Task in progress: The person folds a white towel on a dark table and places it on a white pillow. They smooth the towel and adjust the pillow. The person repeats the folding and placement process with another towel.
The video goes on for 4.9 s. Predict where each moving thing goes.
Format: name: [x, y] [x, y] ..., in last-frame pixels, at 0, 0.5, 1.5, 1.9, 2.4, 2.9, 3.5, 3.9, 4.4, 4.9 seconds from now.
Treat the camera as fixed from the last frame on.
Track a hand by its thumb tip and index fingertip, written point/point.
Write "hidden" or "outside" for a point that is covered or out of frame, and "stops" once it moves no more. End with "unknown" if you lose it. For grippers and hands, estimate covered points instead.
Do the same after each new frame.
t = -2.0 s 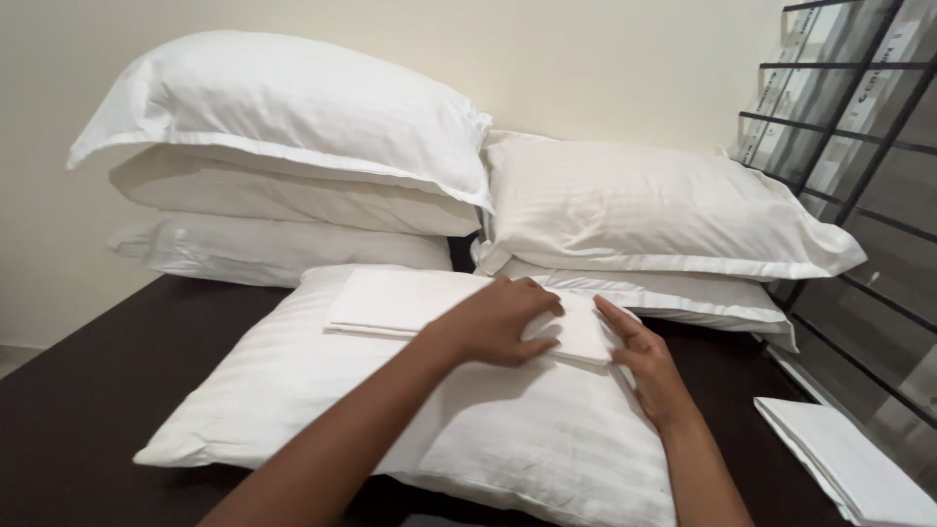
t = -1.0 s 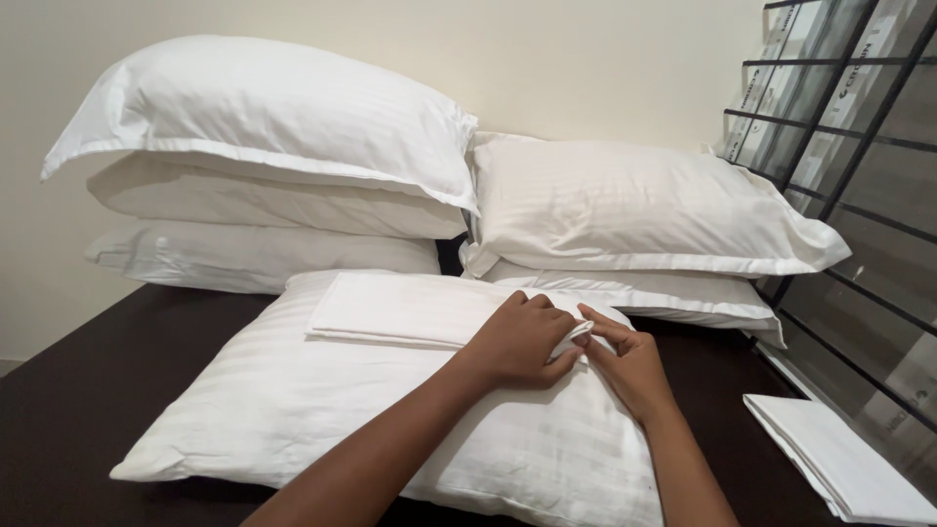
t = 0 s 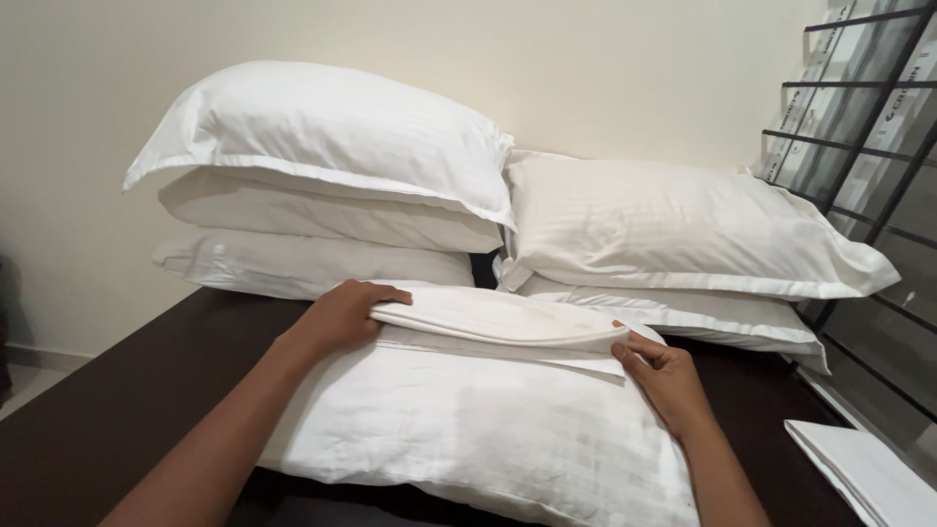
white cloth pillowcase: [498, 322] [496, 326] [506, 290] [498, 348] [495, 363] [490, 366] [495, 376] [497, 377] [501, 379] [491, 374]
left hand: [375, 324]/[411, 300] [392, 320]/[411, 292] [366, 239]/[376, 236] [394, 288]/[399, 291] [396, 302]/[373, 318] [481, 330]/[501, 310] [432, 311]/[414, 292] [411, 304]/[393, 298] [497, 285]/[495, 283] [594, 358]/[578, 326]
right hand: [620, 346]/[614, 341] [611, 362]/[595, 324] [670, 275]/[660, 264] [621, 333]/[623, 347] [614, 332]/[628, 361] [486, 338]/[486, 321] [575, 335]/[594, 321] [610, 341]/[623, 331] stops

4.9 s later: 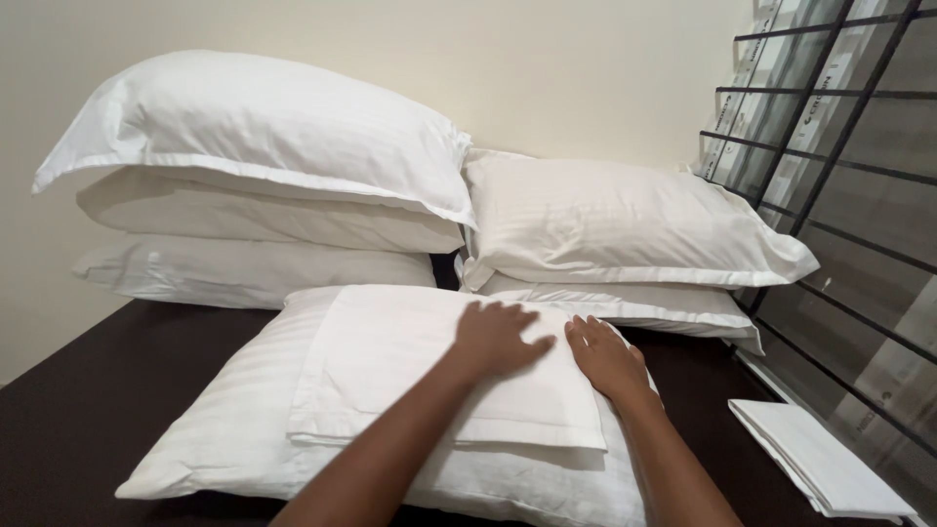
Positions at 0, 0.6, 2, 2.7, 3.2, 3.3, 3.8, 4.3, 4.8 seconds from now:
left hand: [551, 344]/[534, 314] [405, 298]/[383, 291] [350, 295]/[338, 296] [347, 294]/[338, 294] [349, 292]/[340, 294] [348, 291]/[342, 294] [354, 290]/[347, 284] [352, 287]/[350, 284] [359, 278]/[354, 275]
right hand: [570, 331]/[578, 318] [570, 329]/[578, 318] [575, 334]/[583, 321] [583, 332]/[584, 322] [583, 330]/[585, 321] [583, 331]/[585, 321] [583, 332]/[583, 323] [585, 333]/[584, 323] [569, 306]/[574, 298]

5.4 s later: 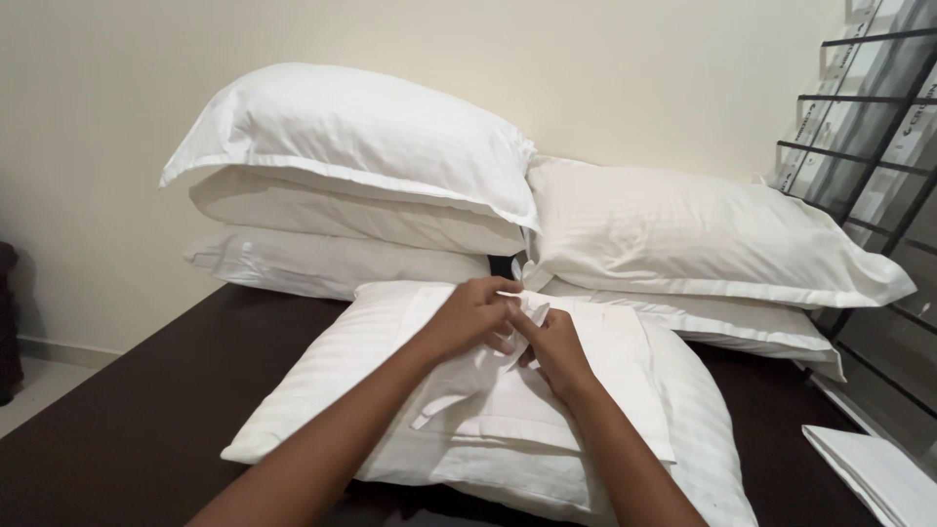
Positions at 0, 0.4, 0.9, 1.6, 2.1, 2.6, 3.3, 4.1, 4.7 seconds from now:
white cloth pillowcase: [527, 369] [514, 369] [514, 365] [544, 366] [551, 366] [540, 354] [525, 353] [517, 357] [517, 355]
left hand: [507, 307]/[520, 291] [434, 296]/[405, 324] [436, 308]/[408, 307] [437, 295]/[421, 290] [438, 277]/[425, 274] [363, 282]/[345, 306] [313, 260]/[294, 255] [281, 353]/[283, 355] [351, 283]/[358, 275]
right hand: [516, 308]/[507, 326] [563, 313]/[548, 306] [559, 302]/[541, 303] [647, 307]/[641, 319] [676, 328]/[674, 334] [728, 346]/[727, 349] [767, 357]/[773, 364] [785, 433]/[789, 404] [687, 338]/[719, 356]

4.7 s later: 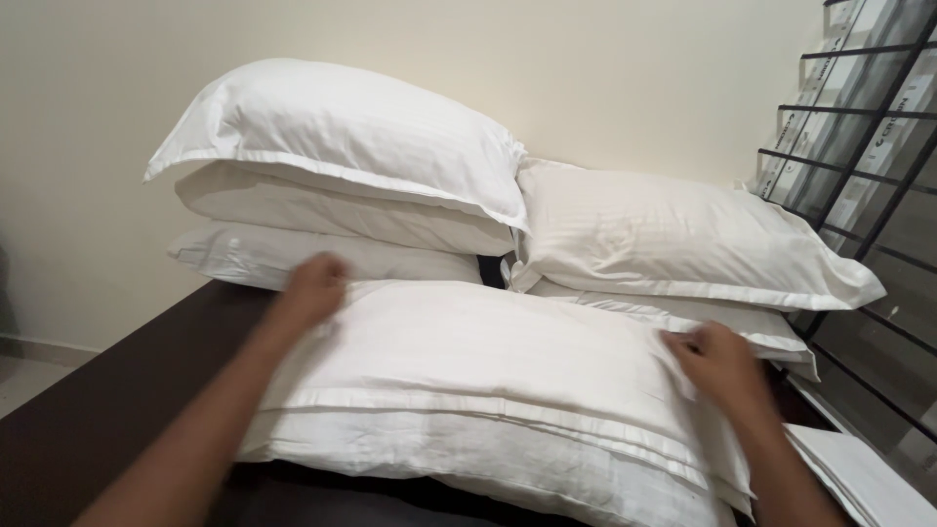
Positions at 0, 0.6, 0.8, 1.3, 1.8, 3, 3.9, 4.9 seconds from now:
white cloth pillowcase: [498, 354] [496, 351] [497, 353] [496, 360] [487, 362] [474, 359] [468, 359] [481, 344]
left hand: [335, 282]/[342, 274] [506, 321]/[493, 297] [477, 313]/[459, 291] [419, 300]/[399, 293] [378, 302]/[358, 296] [337, 303]/[322, 315] [329, 302]/[317, 317] [453, 333]/[464, 328]
right hand: [661, 339]/[693, 357] [506, 331]/[531, 305] [533, 325]/[557, 316] [604, 327]/[617, 332] [609, 331]/[618, 334] [606, 331]/[618, 336] [610, 330]/[614, 345] [588, 343]/[585, 340]

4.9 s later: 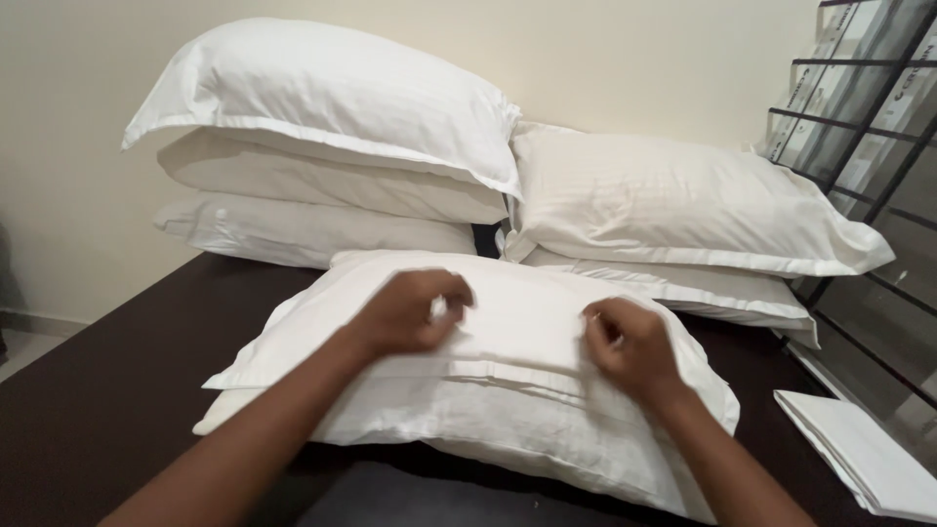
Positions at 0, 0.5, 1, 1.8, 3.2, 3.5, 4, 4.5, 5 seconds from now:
white cloth pillowcase: [483, 322] [489, 318] [488, 319] [495, 305] [500, 309] [501, 317] [497, 317] [493, 313] [501, 282]
left hand: [454, 311]/[466, 305] [490, 375]/[489, 358] [486, 366]/[483, 358] [500, 322]/[480, 317] [359, 324]/[372, 300] [342, 335]/[376, 329] [346, 366]/[352, 329] [307, 346]/[325, 321] [283, 254]/[308, 244]
right hand: [596, 319]/[593, 315] [542, 391]/[547, 368] [532, 385]/[536, 366] [532, 353]/[551, 327] [687, 368]/[669, 337] [669, 409]/[653, 352] [658, 412]/[647, 349] [669, 400]/[658, 355] [712, 329]/[695, 317]

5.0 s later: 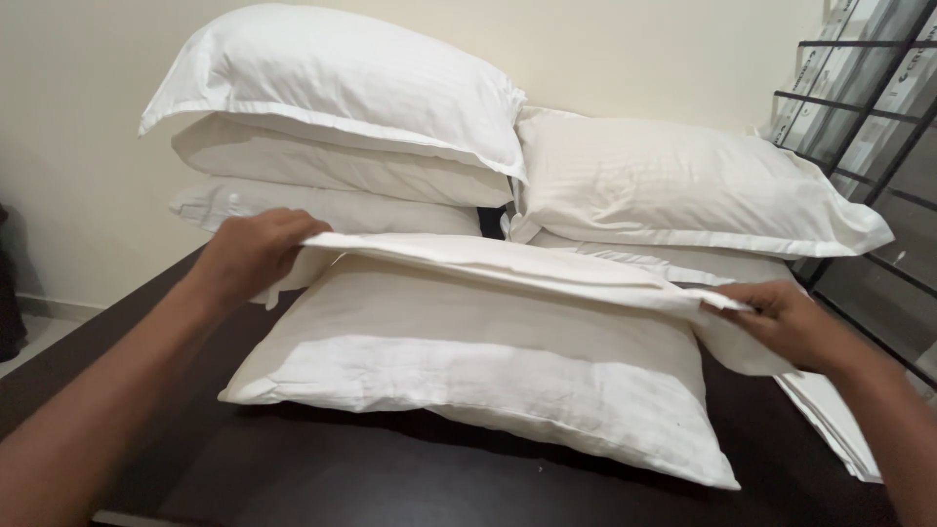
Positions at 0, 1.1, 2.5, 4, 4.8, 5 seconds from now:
white cloth pillowcase: [509, 266] [502, 328] [499, 326] [524, 309] [509, 324] [504, 329]
left hand: [297, 239]/[322, 229] [289, 369]/[329, 344] [296, 239]/[297, 233] [483, 265]/[477, 266] [366, 391]/[364, 372] [359, 386]/[357, 368]
right hand: [719, 313]/[702, 301] [697, 439]/[663, 406] [746, 308]/[733, 294] [589, 304]/[584, 296] [633, 442]/[628, 408] [644, 430]/[639, 417]

